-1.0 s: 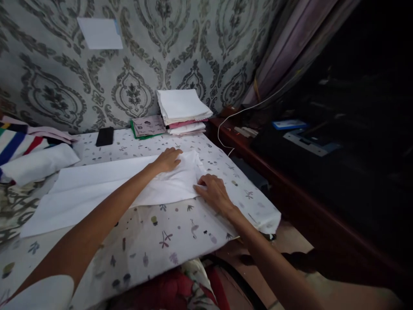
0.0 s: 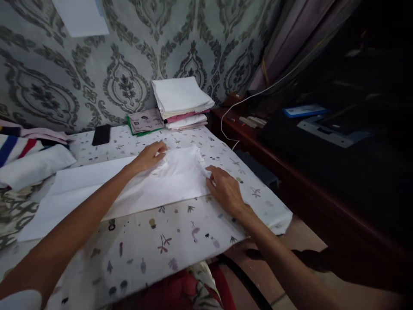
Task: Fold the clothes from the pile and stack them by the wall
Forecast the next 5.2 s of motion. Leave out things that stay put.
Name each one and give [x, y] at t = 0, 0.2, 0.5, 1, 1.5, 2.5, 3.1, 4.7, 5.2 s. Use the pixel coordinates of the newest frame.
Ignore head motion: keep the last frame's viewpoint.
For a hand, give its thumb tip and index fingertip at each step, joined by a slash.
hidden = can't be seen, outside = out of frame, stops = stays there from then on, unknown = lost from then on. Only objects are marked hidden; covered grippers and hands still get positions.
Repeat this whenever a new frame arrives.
white garment: [123, 185] [120, 186] [123, 185] [124, 185] [119, 186] [126, 185] [134, 184] [121, 185] [127, 186]
left hand: [164, 154]/[166, 152] [162, 172]/[160, 167] [141, 165]/[143, 161] [167, 155]/[175, 146] [166, 154]/[169, 148] [148, 165]/[154, 163] [121, 182]/[123, 183] [71, 220]/[76, 205] [72, 219]/[74, 201]
right hand: [210, 178]/[203, 169] [186, 170]/[180, 168] [177, 170]/[175, 168] [185, 159]/[180, 159] [186, 160]/[176, 162] [173, 161]/[168, 159] [152, 175]/[146, 175] [171, 187]/[168, 172] [213, 186]/[212, 189]

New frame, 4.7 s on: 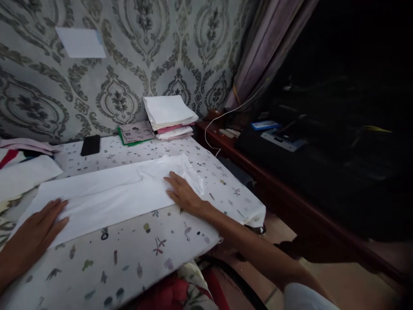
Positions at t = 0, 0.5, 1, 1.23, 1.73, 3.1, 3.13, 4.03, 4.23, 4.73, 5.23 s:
white garment: [116, 193] [123, 192] [123, 192] [120, 192] [117, 193] [106, 196] [105, 196] [116, 196] [136, 194] [149, 192] [144, 193]
right hand: [166, 192]/[162, 179] [203, 190]/[202, 193] [197, 180]/[200, 173] [196, 182]/[201, 181] [201, 187]/[204, 189] [115, 218]/[112, 215] [115, 216]/[111, 213] [156, 196]/[161, 199] [175, 189]/[182, 192] [173, 204]/[171, 195] [164, 203]/[157, 205]

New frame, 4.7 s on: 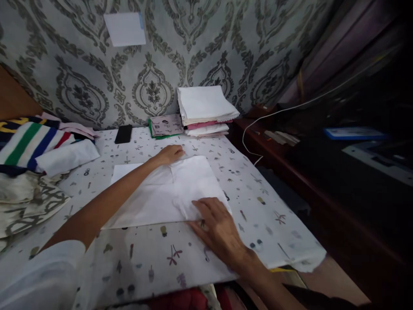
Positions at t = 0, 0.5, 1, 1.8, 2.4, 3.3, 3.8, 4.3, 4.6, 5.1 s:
white garment: [169, 193] [164, 193] [165, 195] [168, 192] [135, 188] [127, 190] [135, 193] [130, 193] stops
left hand: [184, 154]/[180, 158] [172, 158]/[169, 159] [197, 172]/[202, 165] [196, 162]/[200, 159] [139, 155]/[143, 152] [117, 166]/[128, 162] [160, 166]/[166, 158] [129, 173]/[134, 163] [126, 172]/[130, 164] [128, 169]/[129, 165]
right hand: [194, 215]/[193, 203] [184, 211]/[176, 211] [187, 203]/[187, 191] [210, 203]/[217, 209] [143, 211]/[137, 213] [100, 224]/[98, 216] [100, 246]/[102, 214] [128, 213]/[128, 195] [132, 220]/[127, 207] [82, 258]/[87, 251]

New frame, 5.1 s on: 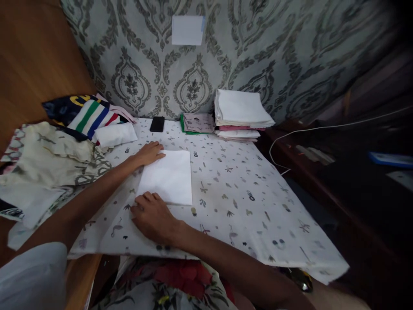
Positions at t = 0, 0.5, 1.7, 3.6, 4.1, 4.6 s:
white garment: [166, 177] [163, 180] [255, 103] [251, 101] stops
left hand: [165, 154]/[164, 151] [168, 157]/[167, 152] [239, 99]/[233, 87] unknown
right hand: [135, 214]/[135, 211] [179, 198]/[182, 191] [291, 97]/[289, 94] [219, 157]/[213, 157] [178, 173]/[173, 177] [176, 172]/[172, 172]

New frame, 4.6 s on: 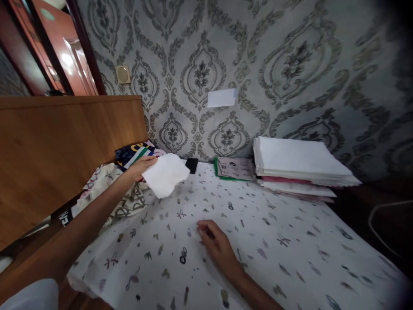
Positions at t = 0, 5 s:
red and white patterned shirt: [92, 179] [177, 250]
right hand: [200, 229]/[197, 226] [196, 234]/[196, 215]

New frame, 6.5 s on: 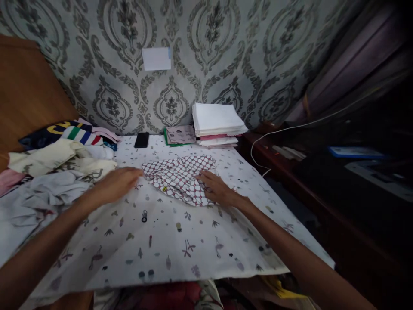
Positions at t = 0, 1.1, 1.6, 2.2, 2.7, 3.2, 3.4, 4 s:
red and white patterned shirt: [181, 178] [196, 213] [189, 194] [186, 190] [185, 186] [178, 214] [176, 212] [172, 209]
left hand: [135, 180]/[139, 179] [154, 171]/[157, 169] [148, 135]/[147, 135] [145, 175]/[144, 170] [129, 191]/[129, 199] [133, 212]/[127, 219] [144, 163]/[144, 161] [142, 155]/[141, 155]
right hand: [205, 191]/[196, 182] [214, 178]/[207, 172] [209, 133]/[208, 130] [205, 210]/[200, 197] [224, 226]/[220, 233] [219, 234]/[215, 235] [214, 170]/[211, 166] [200, 152]/[197, 147]

